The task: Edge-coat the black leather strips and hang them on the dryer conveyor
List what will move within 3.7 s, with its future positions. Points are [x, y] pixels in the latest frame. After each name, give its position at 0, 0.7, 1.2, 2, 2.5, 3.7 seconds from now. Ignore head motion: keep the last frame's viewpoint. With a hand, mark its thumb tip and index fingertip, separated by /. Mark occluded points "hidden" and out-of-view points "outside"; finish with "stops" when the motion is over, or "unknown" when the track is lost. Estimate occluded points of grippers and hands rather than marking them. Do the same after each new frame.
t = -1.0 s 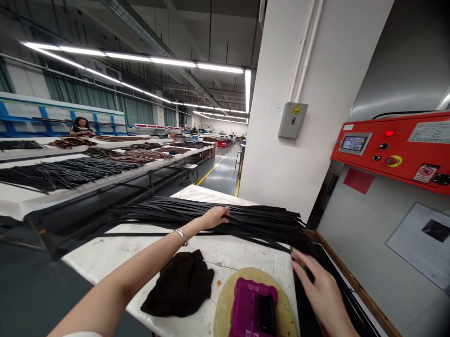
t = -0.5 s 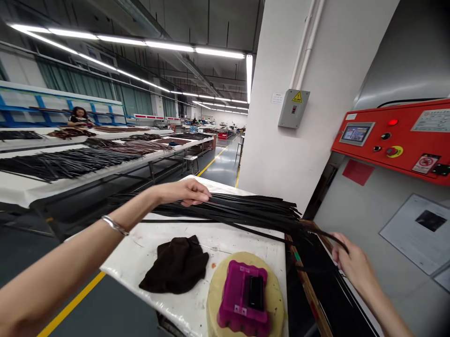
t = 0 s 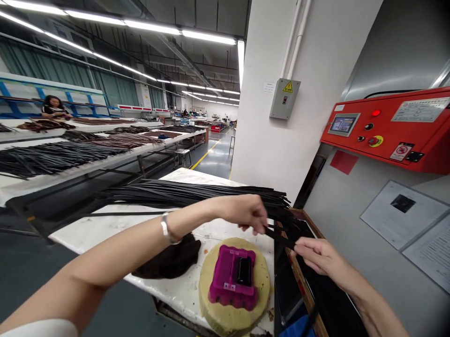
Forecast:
black leather strip: [288, 243] [265, 270] [265, 274] [271, 277] [266, 264] [271, 273]
left hand: [267, 239]/[264, 239] [233, 262]/[230, 267] [231, 265]/[227, 273] [238, 268]/[234, 275] [253, 270]/[248, 276] [190, 220]/[196, 219]
right hand: [294, 244]/[292, 259] [258, 269]/[258, 277] [257, 273]/[253, 280] [264, 274]/[261, 282] [275, 258]/[277, 266] [261, 272]/[255, 275]

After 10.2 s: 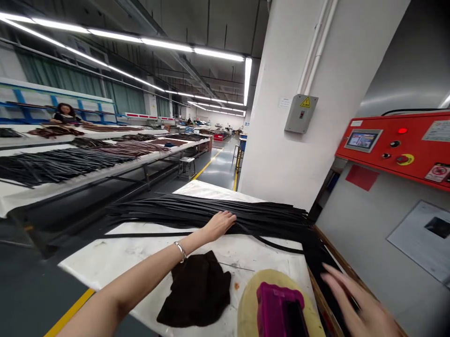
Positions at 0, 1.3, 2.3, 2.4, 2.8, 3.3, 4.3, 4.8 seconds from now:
black leather strip: [236, 223] [323, 303] [312, 321] [312, 322] [317, 324] [321, 326] [331, 301] [333, 314]
left hand: [237, 223]/[236, 225] [325, 319]/[320, 302] [290, 313]/[285, 322] [291, 313]/[285, 322] [296, 313]/[291, 322] [300, 317]/[296, 328] [322, 309]/[317, 312] [305, 309]/[316, 308]

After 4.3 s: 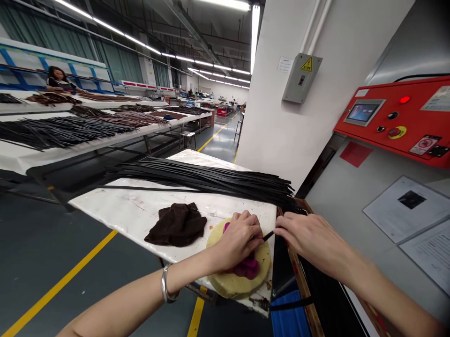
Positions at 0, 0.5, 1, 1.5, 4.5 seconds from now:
black leather strip: [269, 235] [265, 241] [269, 254] [267, 255] hidden
left hand: [262, 240]/[258, 242] [242, 235]/[247, 232] [203, 243]/[212, 237] [203, 244]/[212, 239] unknown
right hand: [281, 230]/[283, 239] [269, 242]/[268, 250] [260, 250]/[255, 254] [262, 252]/[257, 256] unknown

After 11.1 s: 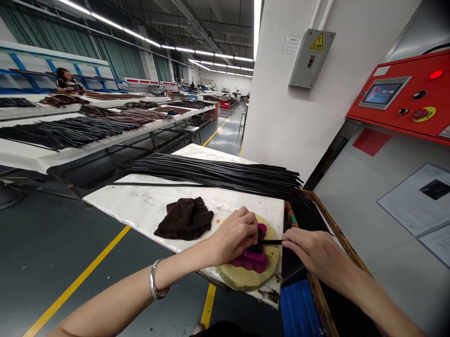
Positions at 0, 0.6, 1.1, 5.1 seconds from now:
black leather strip: [276, 242] [272, 238] [275, 229] hidden
left hand: [256, 241]/[256, 244] [262, 247]/[262, 245] [254, 208]/[254, 212] unknown
right hand: [286, 241]/[286, 250] [284, 229]/[282, 238] [287, 234]/[278, 232] unknown

